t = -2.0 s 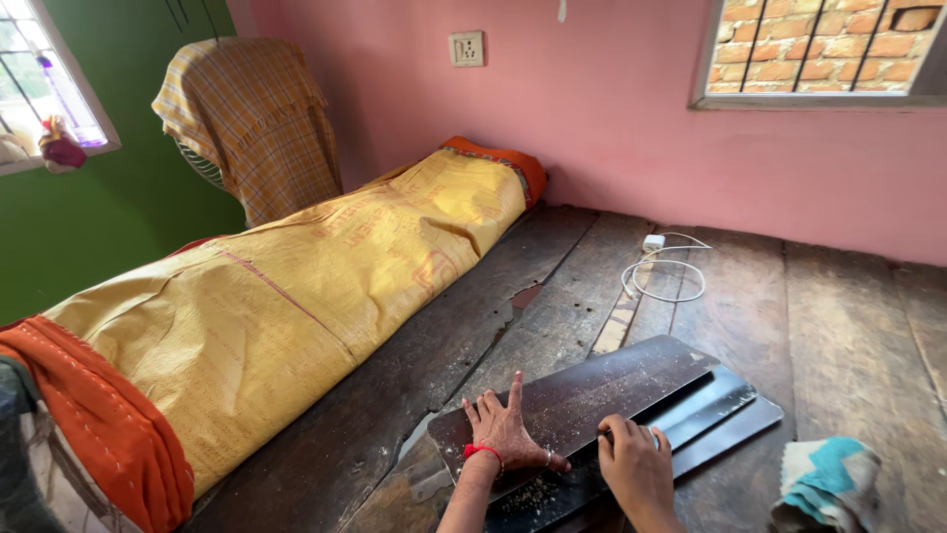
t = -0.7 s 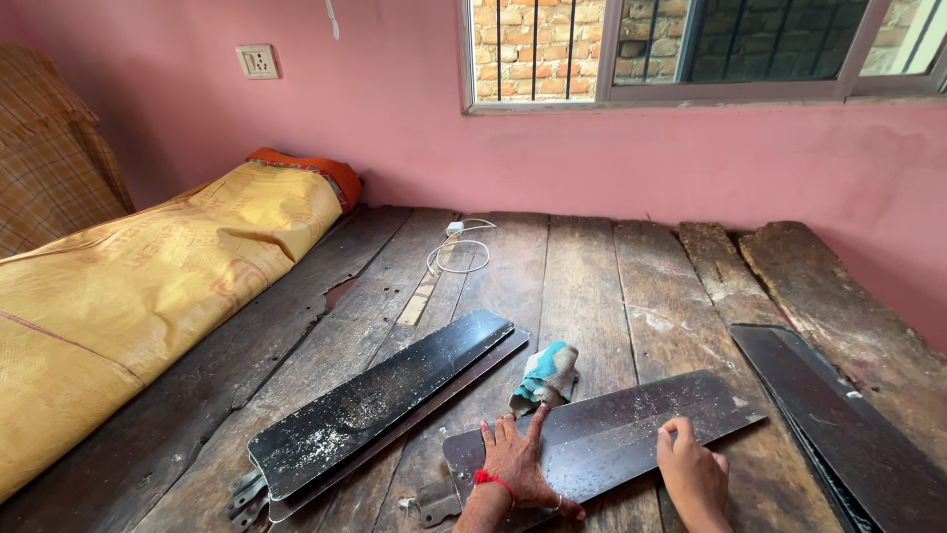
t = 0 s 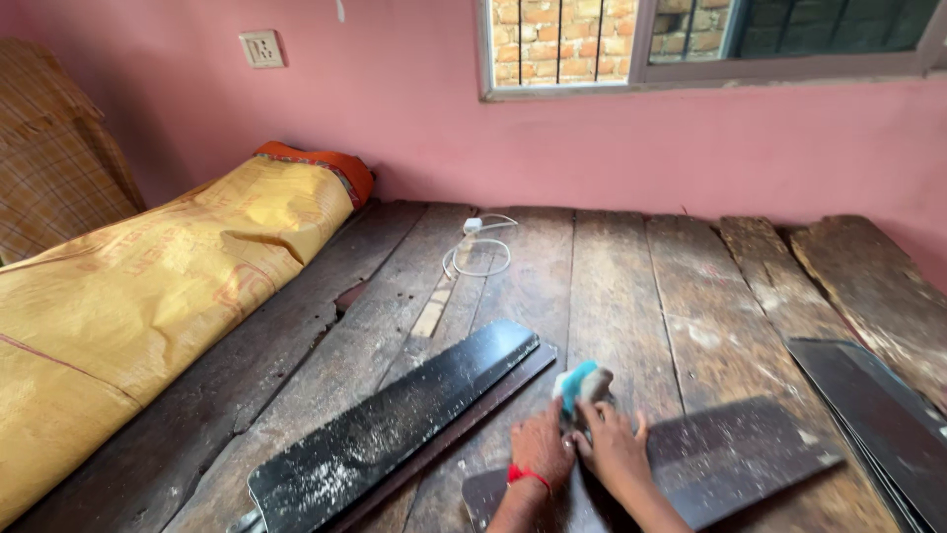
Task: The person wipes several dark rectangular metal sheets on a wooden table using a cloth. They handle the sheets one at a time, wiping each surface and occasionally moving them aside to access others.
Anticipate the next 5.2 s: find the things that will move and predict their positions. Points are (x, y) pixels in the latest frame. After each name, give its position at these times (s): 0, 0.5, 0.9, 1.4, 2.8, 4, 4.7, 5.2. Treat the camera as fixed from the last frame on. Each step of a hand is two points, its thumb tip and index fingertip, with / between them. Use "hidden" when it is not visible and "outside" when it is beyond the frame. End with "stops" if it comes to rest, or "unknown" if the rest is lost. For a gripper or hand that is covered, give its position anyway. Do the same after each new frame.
teal and grey cloth: (583, 391) (582, 395) (596, 421) (581, 432) outside (649, 496) (730, 470) (771, 427)
left hand: (573, 441)/(556, 396) (572, 404)/(569, 383) (614, 446)/(573, 397) (541, 431)/(541, 418) (485, 497)/(486, 465) outside/(566, 449) outside/(677, 416) (722, 524)/(664, 416)
right hand: (579, 435)/(581, 401) (599, 435)/(599, 384) (606, 405)/(610, 403) (624, 425)/(617, 412) outside/(488, 485) (607, 520)/(612, 459) (693, 485)/(695, 432) (730, 425)/(738, 386)

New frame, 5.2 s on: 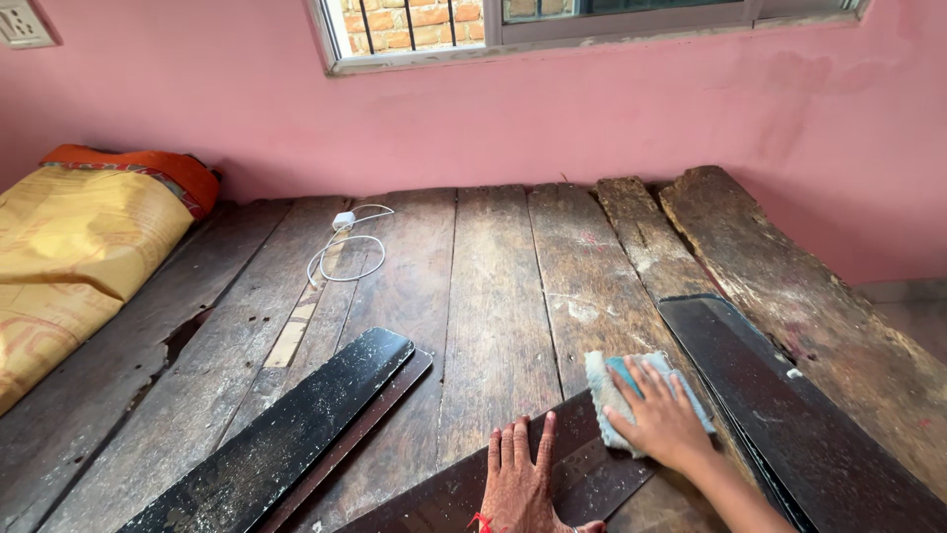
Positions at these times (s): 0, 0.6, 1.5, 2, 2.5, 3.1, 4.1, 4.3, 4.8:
teal and grey cloth: (647, 400) (654, 386) (677, 417) (642, 328) (655, 328) (666, 413) (603, 445) (612, 443) (643, 438)
left hand: (601, 527)/(540, 417) (661, 475)/(592, 387) (666, 475)/(593, 388) (625, 443)/(600, 386) (660, 490)/(593, 399) (631, 505)/(587, 406) outside/(541, 443) outside/(535, 454) outside/(524, 476)
right hand: (606, 411)/(613, 366) (615, 389)/(620, 352) (646, 408)/(652, 380) (645, 332)/(654, 318) (671, 341)/(681, 304) (633, 430)/(647, 382) (566, 469)/(577, 418) (581, 463)/(590, 410) (597, 448)/(614, 399)

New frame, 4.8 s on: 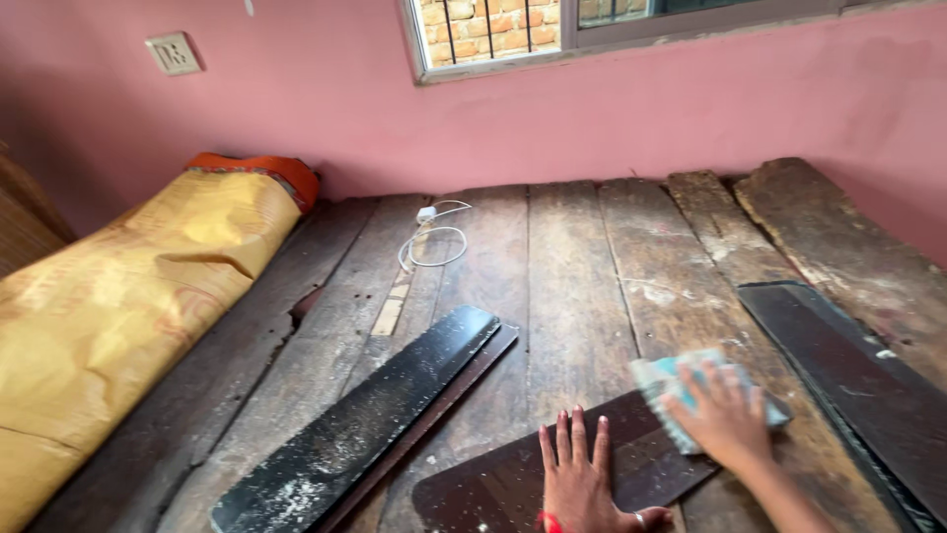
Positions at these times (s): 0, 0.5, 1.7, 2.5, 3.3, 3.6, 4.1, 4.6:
teal and grey cloth: (706, 397) (708, 397) (647, 446) (652, 426) (500, 477) (526, 497) (511, 492) (498, 498)
left hand: (667, 517)/(596, 411) (662, 506)/(582, 409) outside/(562, 431) (482, 491)/(425, 451) (444, 513)/(408, 448) (449, 515)/(404, 446) (460, 510)/(407, 448) (479, 504)/(417, 448)
right hand: (660, 403)/(677, 362) (664, 399)/(682, 358) (616, 460)/(616, 404) (612, 434)/(627, 382) (470, 501)/(475, 440) (504, 531)/(505, 462) outside/(472, 463) (467, 532)/(462, 467)

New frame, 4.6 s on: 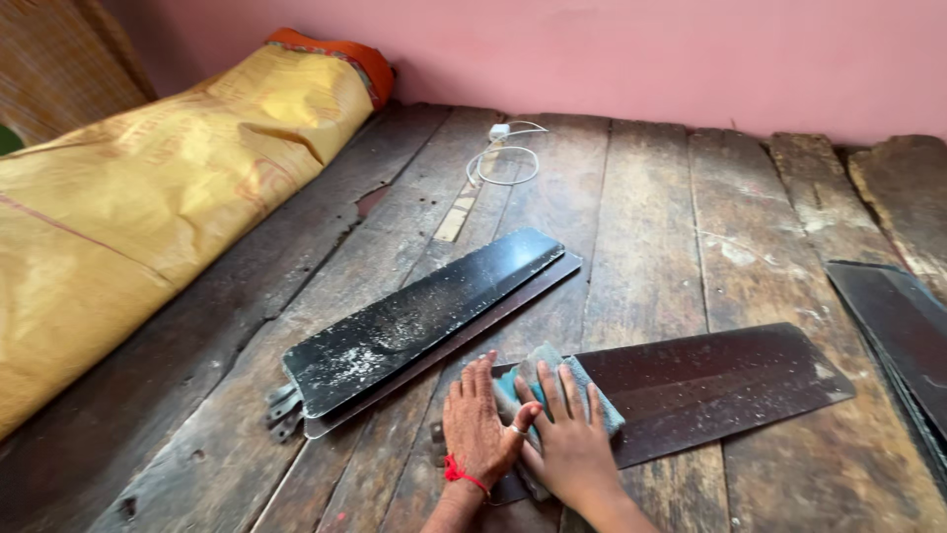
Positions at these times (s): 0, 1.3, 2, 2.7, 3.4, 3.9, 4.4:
teal and grey cloth: (555, 407) (794, 382) (746, 374) (725, 383) (748, 367) (719, 387) (697, 367)
left hand: (545, 405)/(486, 349) (674, 420)/(628, 350) (705, 451)/(646, 354) (699, 453)/(663, 351) stops
right hand: (520, 431)/(526, 374) (742, 379)/(765, 342) (704, 379)/(720, 339) (688, 399)/(696, 346) (712, 377)/(725, 328) (685, 402)/(696, 354) (658, 384)/(666, 336)

